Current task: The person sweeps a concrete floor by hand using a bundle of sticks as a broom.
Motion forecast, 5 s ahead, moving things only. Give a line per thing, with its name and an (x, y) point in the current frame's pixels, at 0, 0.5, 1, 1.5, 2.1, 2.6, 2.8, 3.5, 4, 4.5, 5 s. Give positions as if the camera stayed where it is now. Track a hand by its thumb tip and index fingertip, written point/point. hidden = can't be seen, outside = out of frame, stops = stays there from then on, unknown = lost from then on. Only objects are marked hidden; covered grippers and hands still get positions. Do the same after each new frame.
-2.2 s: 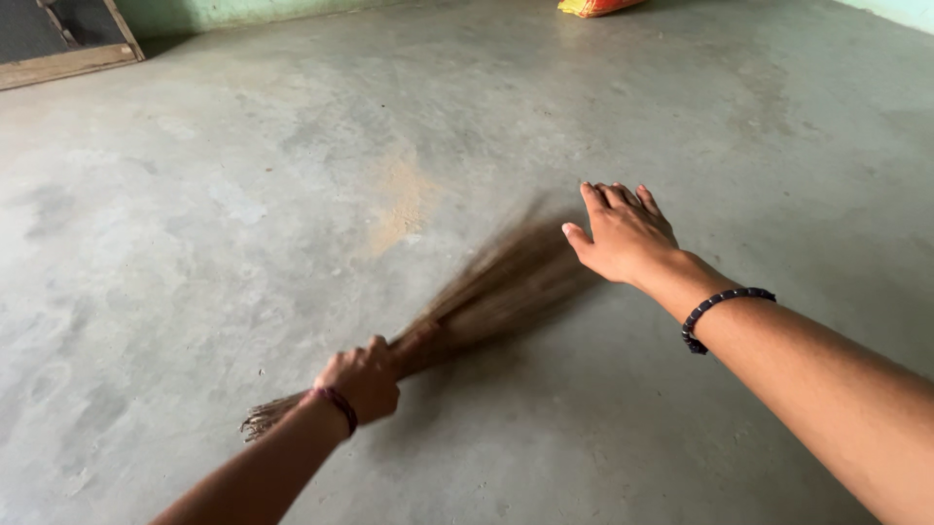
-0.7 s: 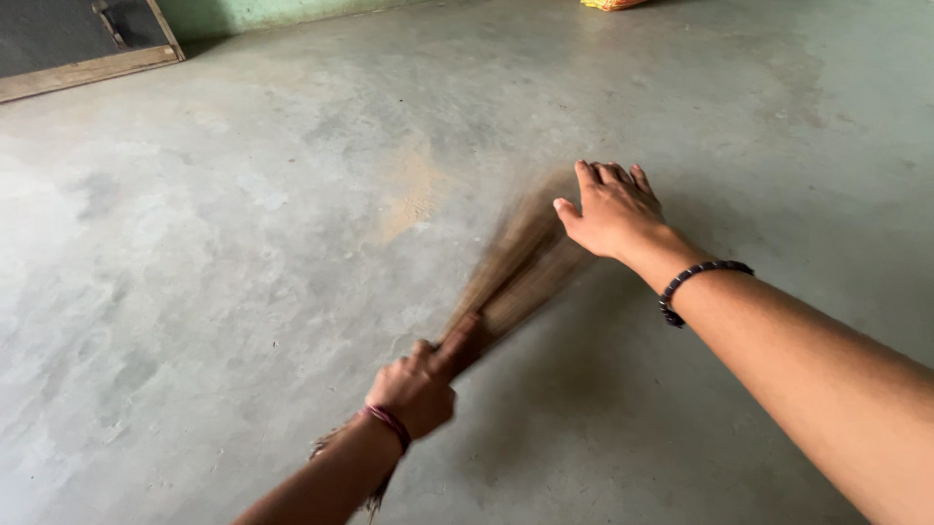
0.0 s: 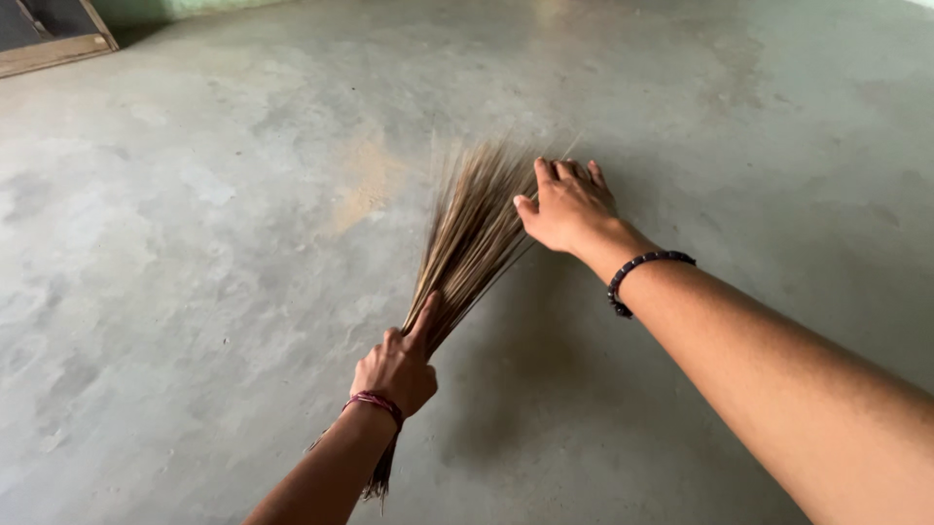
brown stick broom: (445, 284) (540, 350) (557, 346) (513, 278) (284, 298) outside outside outside outside outside outside
left hand: (415, 372)/(425, 298) (479, 397)/(520, 347) (497, 398)/(544, 344) (474, 347)/(499, 284) (261, 407)/(261, 318) outside outside outside outside outside outside
right hand: (519, 198)/(544, 156) (534, 200)/(554, 158) (543, 213)/(567, 176) (544, 192)/(562, 148) (403, 171)/(418, 134) (357, 191)/(371, 152) (349, 197)/(362, 157) (329, 199)/(343, 155) (307, 209)/(321, 162) (300, 217)/(314, 171) (263, 233)/(277, 185)

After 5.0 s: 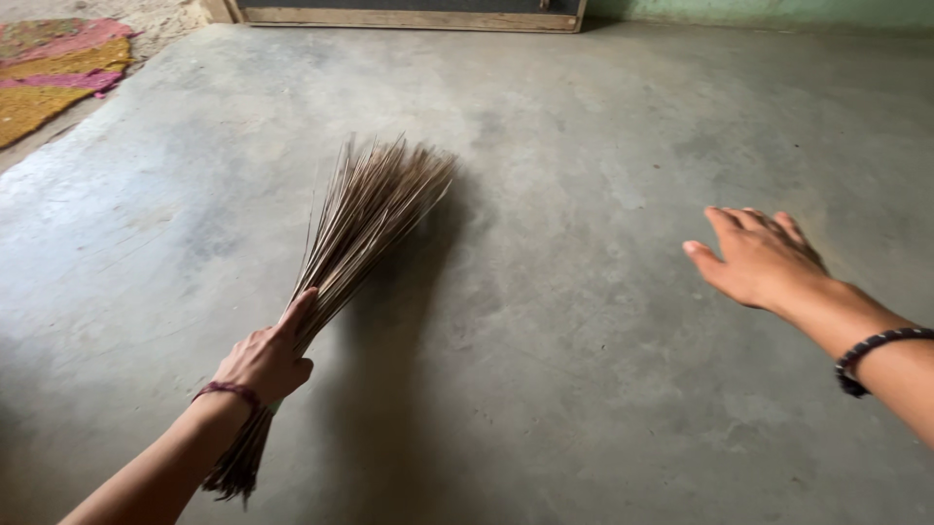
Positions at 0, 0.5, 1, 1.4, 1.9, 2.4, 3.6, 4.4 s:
brown stick broom: (321, 284) (255, 232) (392, 266) (371, 225) (527, 289) (436, 249) (459, 268) (514, 300)
left hand: (298, 365)/(303, 289) (280, 280)/(249, 230) (357, 344)/(372, 269) (390, 277)/(369, 221) (472, 351)/(506, 289) (422, 310)/(430, 250) (424, 356)/(435, 273) (467, 385)/(490, 308)
right hand: (693, 248)/(714, 208) (619, 248)/(637, 209) (635, 240)/(654, 203) (654, 244)/(678, 206) (680, 241)/(706, 204) (706, 231)/(733, 193) (755, 213)/(784, 174) (770, 211)/(802, 171)

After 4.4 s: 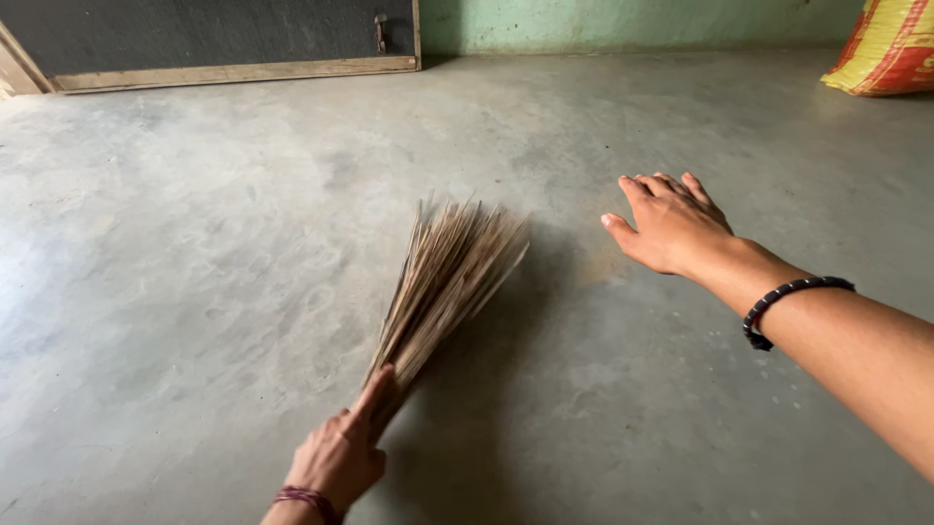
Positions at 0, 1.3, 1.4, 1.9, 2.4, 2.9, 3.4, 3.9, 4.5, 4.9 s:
brown stick broom: (404, 350) (251, 323) (228, 336) (387, 347) (254, 340) (398, 349) (264, 321) (430, 348) (310, 301) (428, 321)
left hand: (370, 456)/(380, 365) (258, 417)/(231, 334) (243, 424)/(215, 342) (366, 434)/(372, 357) (267, 435)/(237, 354) (381, 442)/(384, 365) (285, 410)/(245, 335) (407, 437)/(409, 358) (321, 366)/(312, 304) (399, 407)/(413, 326)
right hand: (611, 219)/(628, 178) (623, 212)/(642, 171) (623, 213)/(642, 173) (629, 212)/(647, 173) (640, 214)/(659, 178) (644, 215)/(660, 180) unknown

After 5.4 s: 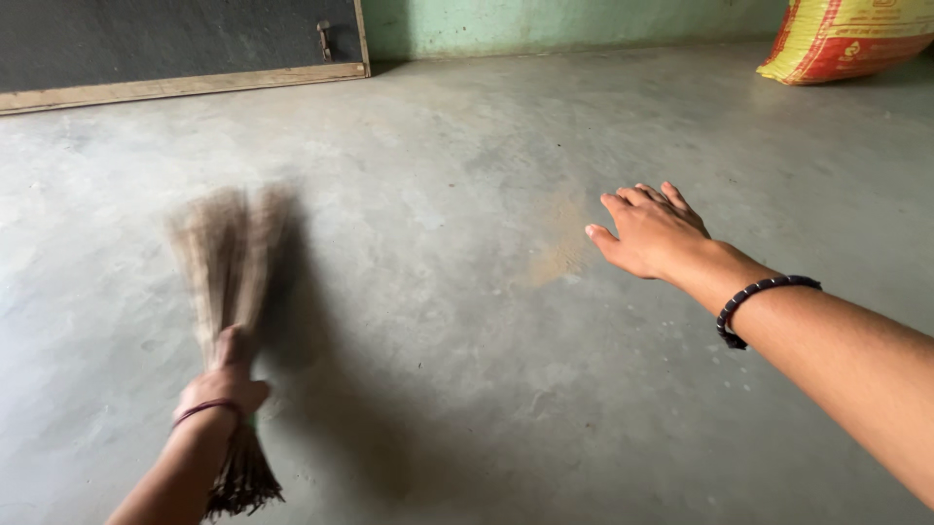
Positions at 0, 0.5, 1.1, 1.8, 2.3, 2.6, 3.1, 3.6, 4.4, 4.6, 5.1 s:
brown stick broom: (232, 324) (297, 287) (316, 369) (412, 407) (177, 435) (434, 408) (293, 356) (437, 334) (380, 348) (301, 313) (195, 304)
left hand: (263, 388)/(233, 324) (293, 374)/(284, 288) (285, 483)/(288, 385) (364, 493)/(381, 424) (217, 512)/(171, 453) (410, 498)/(412, 418) (313, 445)/(280, 362) (399, 422)/(424, 335) (357, 439)/(363, 355) (302, 393)/(291, 310) (228, 345)/(192, 301)
right hand: (593, 228)/(610, 193) (565, 221)/(581, 188) (525, 234)/(538, 194) (510, 230)/(521, 184) (539, 226)/(550, 182) (548, 225)/(559, 180) (576, 234)/(587, 190) (575, 231)/(588, 191) (543, 239)/(555, 199) (551, 241)/(565, 203) (524, 253)/(539, 214)

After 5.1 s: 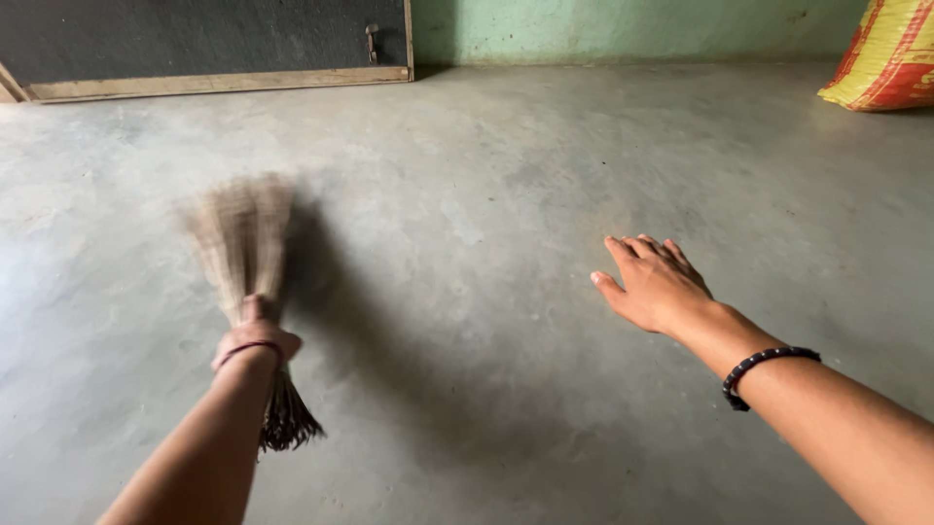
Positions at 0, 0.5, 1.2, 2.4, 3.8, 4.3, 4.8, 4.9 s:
brown stick broom: (257, 295) (403, 285) (373, 241) (592, 339) (512, 353) (641, 369) (529, 360) (570, 370)
left hand: (285, 339)/(253, 291) (373, 353)/(389, 281) (380, 286)/(374, 240) (561, 411)/(575, 335) (531, 434)/(502, 353) (641, 446)/(626, 357) (533, 444)/(519, 369) (574, 457)/(557, 379)
right hand: (599, 277)/(615, 236) (573, 250)/(590, 213) (604, 264)/(621, 230) (689, 249)/(709, 211) (738, 239)/(758, 201) (746, 268)/(764, 230) stops

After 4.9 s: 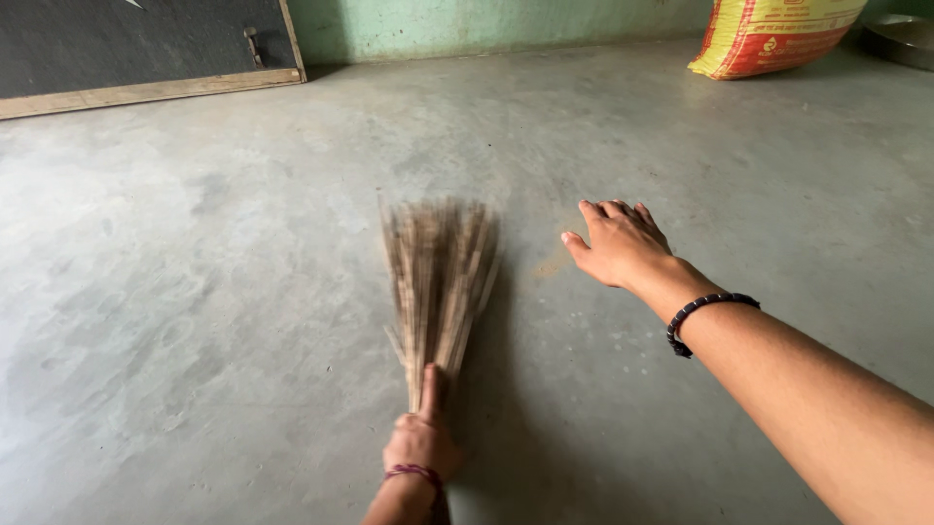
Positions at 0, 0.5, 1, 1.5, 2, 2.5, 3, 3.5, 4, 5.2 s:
brown stick broom: (435, 354) (432, 330) (477, 358) (341, 323) (499, 353) (279, 320) (513, 312) (400, 368) (500, 334) (414, 358)
left hand: (442, 438)/(423, 365) (427, 402)/(414, 325) (467, 444)/(461, 366) (365, 390)/(326, 320) (483, 437)/(487, 360) (326, 368)/(264, 315) (493, 377)/(499, 311) (387, 444)/(396, 387) (482, 409)/(485, 330) (414, 429)/(402, 388)
right hand: (569, 236)/(588, 201) (589, 233)/(608, 199) (587, 237)/(606, 200) (595, 237)/(613, 203) (594, 240)/(614, 207) (595, 237)/(614, 204) (608, 260)/(626, 227) (610, 239)/(628, 205) (624, 235)/(644, 200) (644, 234)/(665, 198)

